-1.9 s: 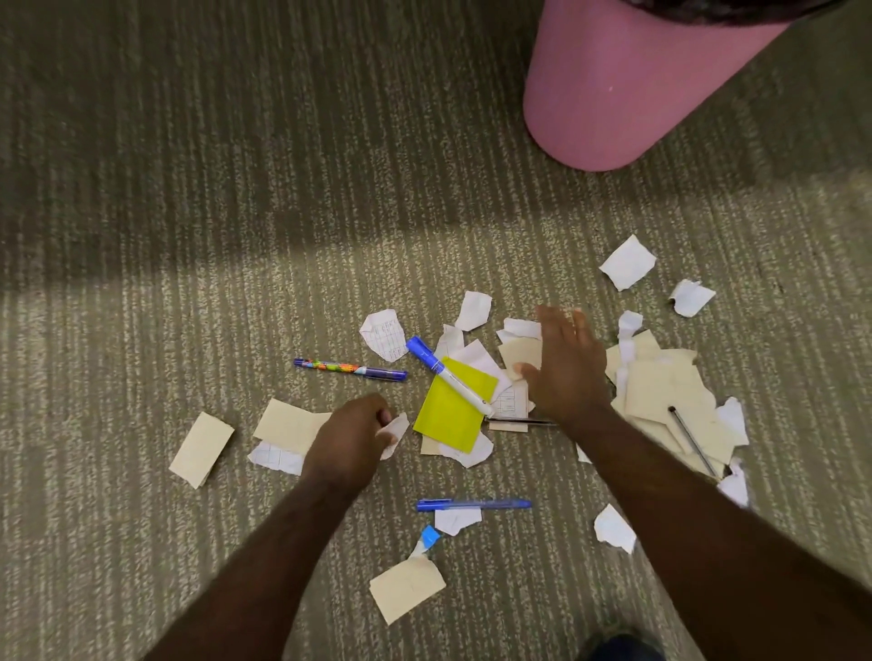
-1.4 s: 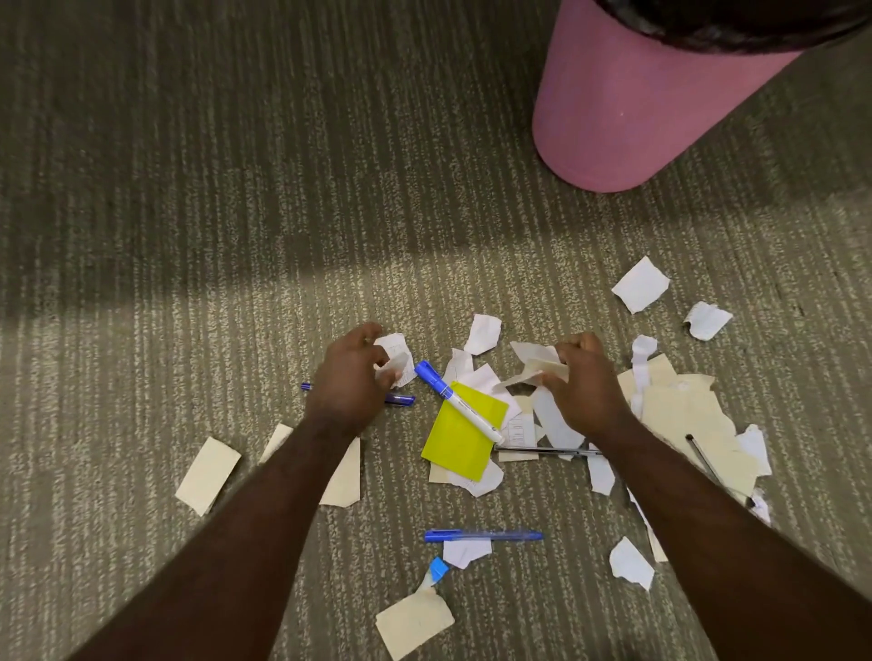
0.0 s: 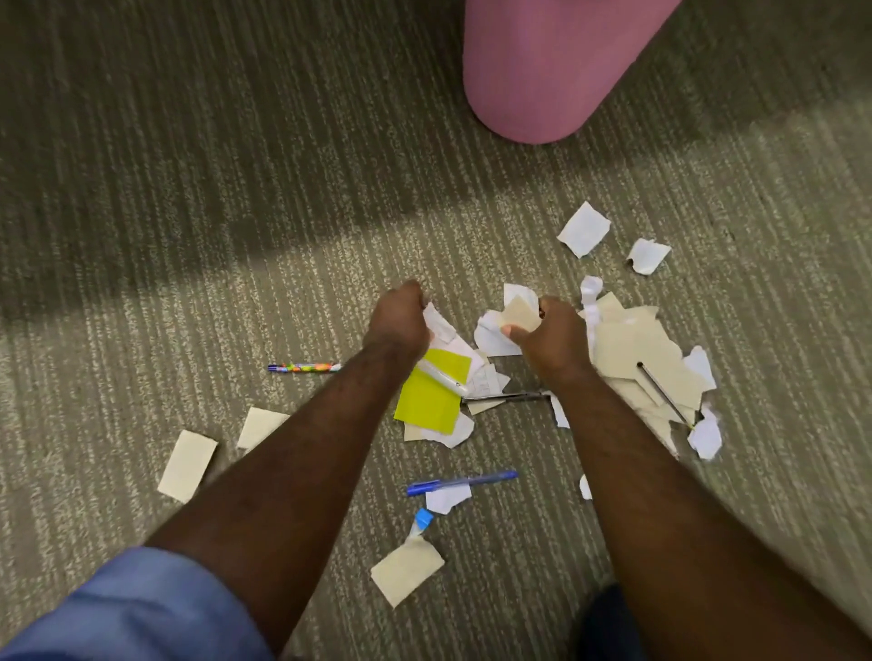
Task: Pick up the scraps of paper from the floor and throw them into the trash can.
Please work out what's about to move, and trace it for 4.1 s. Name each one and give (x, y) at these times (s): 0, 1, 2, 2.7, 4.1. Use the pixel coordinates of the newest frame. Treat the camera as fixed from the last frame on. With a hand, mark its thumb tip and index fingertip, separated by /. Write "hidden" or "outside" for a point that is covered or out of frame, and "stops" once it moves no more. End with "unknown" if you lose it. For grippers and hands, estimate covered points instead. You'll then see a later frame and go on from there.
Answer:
bunch of white paper scraps: (432, 322) (445, 274) (498, 309) (601, 323) hidden
bunch of beige and white paper scraps: (511, 322) (567, 261) (667, 322) (654, 321) hidden
left hand: (422, 330)/(415, 303) (450, 276)/(444, 273) (508, 315)/(496, 300) (597, 340)/(595, 306) unknown
right hand: (502, 331)/(529, 317) (543, 256)/(557, 255) (628, 320)/(636, 325) (626, 325)/(642, 323) unknown

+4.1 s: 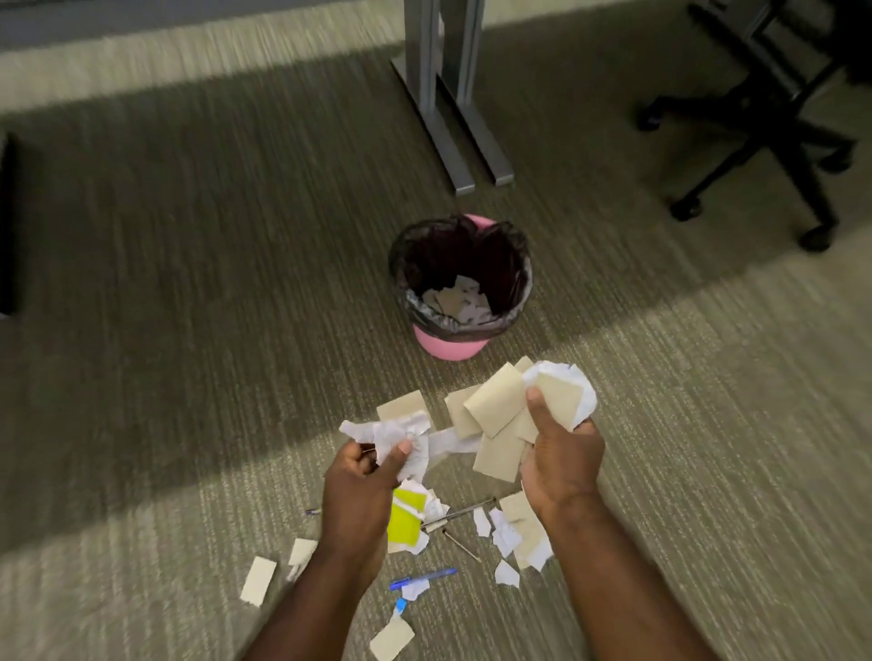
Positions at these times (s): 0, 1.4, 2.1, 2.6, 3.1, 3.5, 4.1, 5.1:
yellow sticky note pad: (406, 517) hidden (406, 512) (412, 520) (362, 543) stops
small bunch of beige and written white scraps: (413, 542) (413, 542) (413, 542) (413, 542) (413, 542) (413, 542) (406, 534) (490, 427)
white paper slip bunched with beige scraps: (416, 490) (416, 490) (416, 490) (416, 490) (416, 490) (416, 494) (438, 476) (515, 428)
left hand: (407, 447)/(403, 432) (455, 448)/(456, 440) (421, 535)/(391, 520) (398, 529)/(392, 534) (350, 561)/(342, 563) (412, 562)/(393, 532) (408, 541)/(403, 538) (491, 432)/(487, 426)
right hand: (528, 391)/(542, 392) (524, 434)/(517, 424) (498, 492)/(489, 484) (475, 496)/(466, 490) (441, 506)/(443, 497) (419, 508)/(440, 492) (442, 487)/(444, 485) (525, 434)/(520, 425)

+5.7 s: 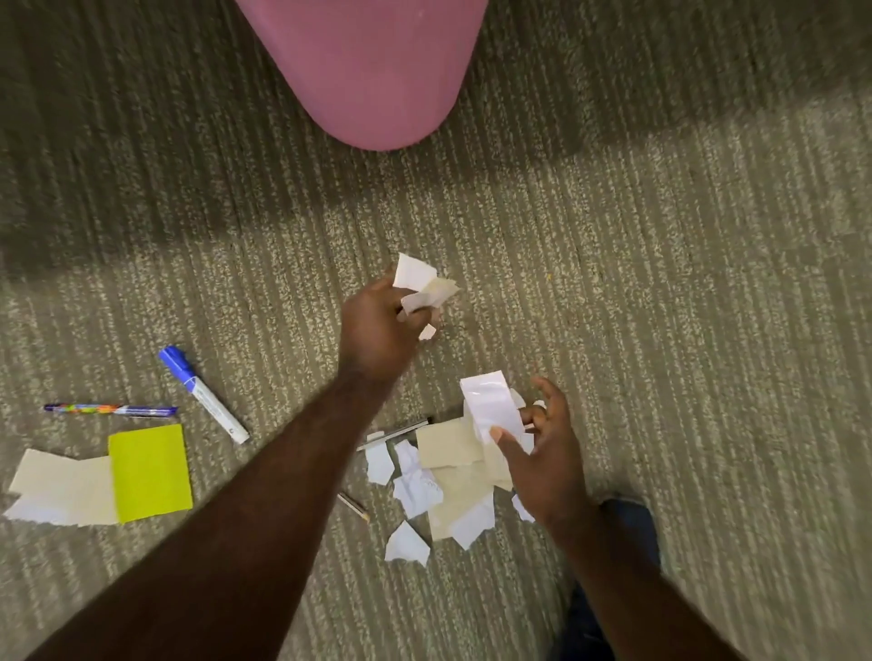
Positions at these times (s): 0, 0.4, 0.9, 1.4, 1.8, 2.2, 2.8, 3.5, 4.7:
small bunch of beige and written white scraps: (426, 292) (309, 373) (160, 610) (189, 652) (177, 635) (184, 640) (224, 584) (229, 587) (398, 465)
white paper slip bunched with beige scraps: (495, 409) (446, 390) (382, 538) (295, 600) (241, 574) (252, 561) (376, 567) (417, 536) (457, 467)
beige paper scrap: (194, 622) (194, 622) (194, 622) (194, 622) (187, 627) (194, 639) (232, 587) (239, 583) hidden
left hand: (429, 315)/(425, 311) (332, 402)/(284, 360) (187, 627)/(142, 585) outside/(160, 631) (187, 657)/(159, 634) (177, 657)/(166, 626) (211, 597)/(200, 570) (221, 596)/(208, 577) (411, 475)/(376, 461)
right hand: (495, 430)/(521, 385) (433, 425)/(455, 389) (385, 569)/(403, 499) (304, 605)/(284, 570) (253, 576)/(209, 552) (259, 565)/(251, 544) (389, 584)/(394, 567) (423, 551)/(423, 544) (480, 481)/(470, 453)

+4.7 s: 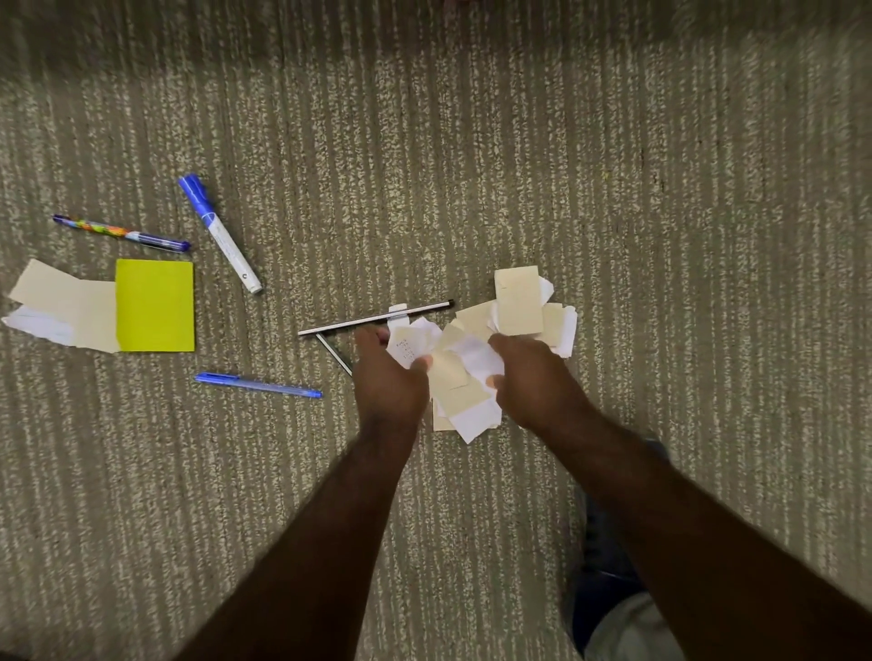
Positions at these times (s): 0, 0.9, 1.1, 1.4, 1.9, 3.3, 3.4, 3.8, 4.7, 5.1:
small bunch of beige and written white scraps: (413, 345) (342, 162) outside hidden hidden hidden hidden hidden hidden hidden
white paper slip bunched with beige scraps: (471, 364) (581, 61) hidden hidden hidden hidden hidden hidden hidden hidden
bunch of folded beige and white scraps: hidden (472, 383) (472, 383) (472, 383) (472, 383) (475, 391) (485, 390) (493, 391) (494, 280) (529, 295)
stack of beige scraps with crumpled white scrap: hidden (510, 331) (510, 331) (510, 331) (510, 331) (510, 331) (522, 333) (506, 298) (570, 346) (575, 359)
left hand: (424, 359)/(391, 338) (386, 142)/(373, 114) unknown
right hand: (494, 376)/(488, 349) (554, 58)/(545, 27) outside unknown

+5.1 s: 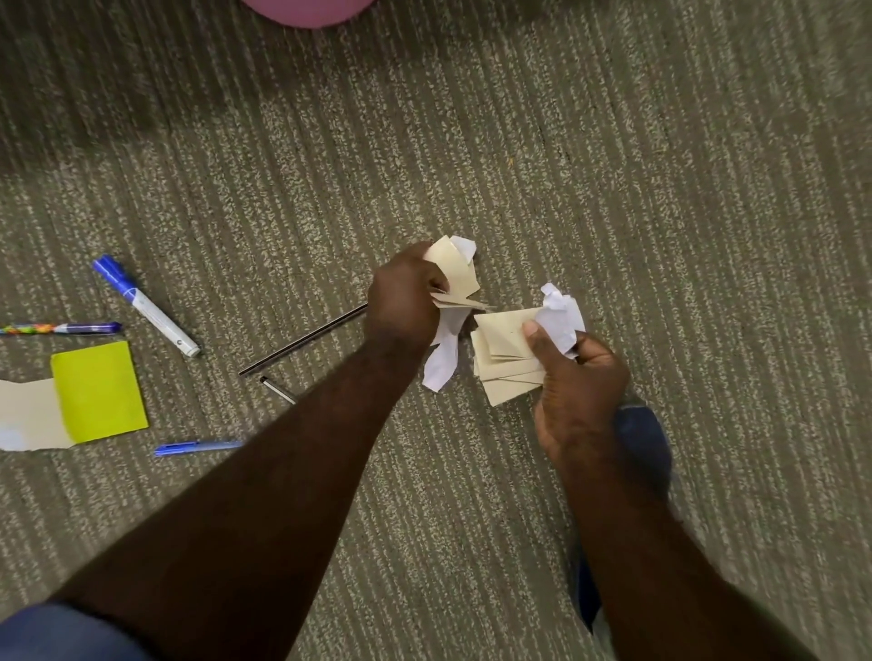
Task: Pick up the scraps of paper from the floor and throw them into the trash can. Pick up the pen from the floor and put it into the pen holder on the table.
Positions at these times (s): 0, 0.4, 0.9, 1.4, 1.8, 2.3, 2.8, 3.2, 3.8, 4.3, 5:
bunch of folded beige and white scraps: (454, 297) (427, 288) (276, 296) outside hidden hidden hidden hidden hidden hidden hidden
stack of beige scraps with crumpled white scrap: (522, 346) (489, 379) (446, 387) (398, 372) outside hidden outside hidden hidden hidden hidden
left hand: (435, 294)/(438, 279) (404, 283)/(420, 274) (319, 288)/(304, 274) (132, 329)/(104, 307) outside unknown
right hand: (522, 327)/(533, 331) (481, 358)/(501, 355) (431, 369)/(456, 345) (364, 348)/(387, 347) outside unknown

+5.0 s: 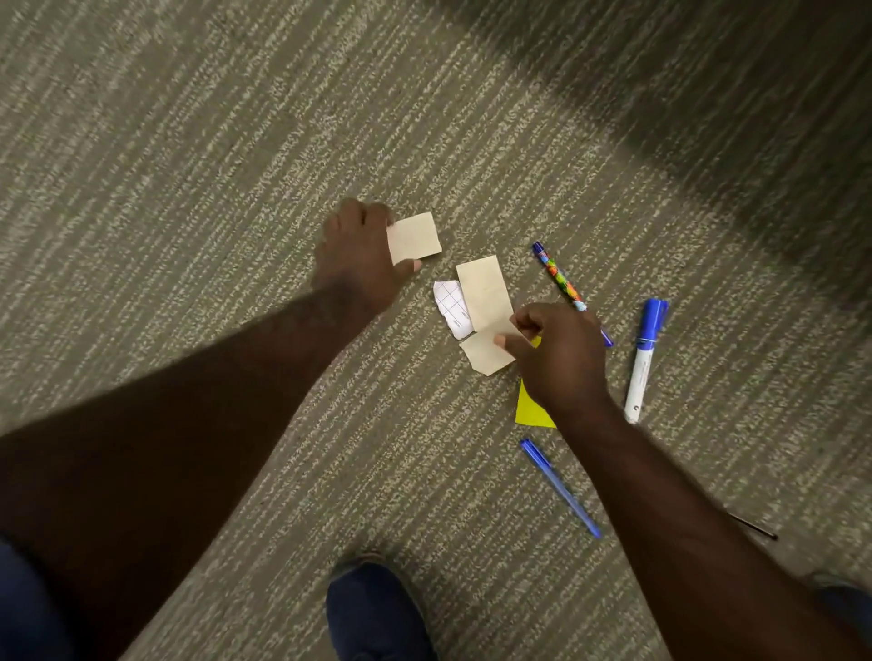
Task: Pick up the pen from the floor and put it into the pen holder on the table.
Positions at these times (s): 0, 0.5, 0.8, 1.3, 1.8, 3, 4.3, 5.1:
black-tipped ballpoint pen: (635, 530) (635, 530) (635, 530) (635, 530) (635, 530) (635, 530) (677, 492) (703, 473)
black and silver pencil: (749, 525) (749, 525) (749, 525) (749, 525) (749, 525) (749, 525) (749, 525) (705, 464)
folded beige paper rectangle: (413, 238) (373, 296) (420, 300) (472, 322) hidden hidden hidden hidden
torn beige paper pieces: (488, 320) (467, 297) (493, 309) (594, 340) (740, 362) hidden hidden hidden
white lined paper scrap: (452, 308) (452, 308) (452, 308) (451, 311) (637, 372) hidden hidden hidden
left hand: (414, 267)/(385, 222) (390, 308)/(362, 291) (428, 304)/(409, 295) (474, 340)/(466, 323) (688, 406)/(704, 391) (826, 383)/(808, 236) (481, 488)/(482, 397) (559, 509)/(583, 477)
right hand: (500, 333)/(511, 329) (466, 315)/(482, 290) (496, 323)/(520, 300) (578, 341)/(591, 333) (750, 376)/(724, 349) outside (688, 504)/(701, 489) (725, 497)/(709, 479)

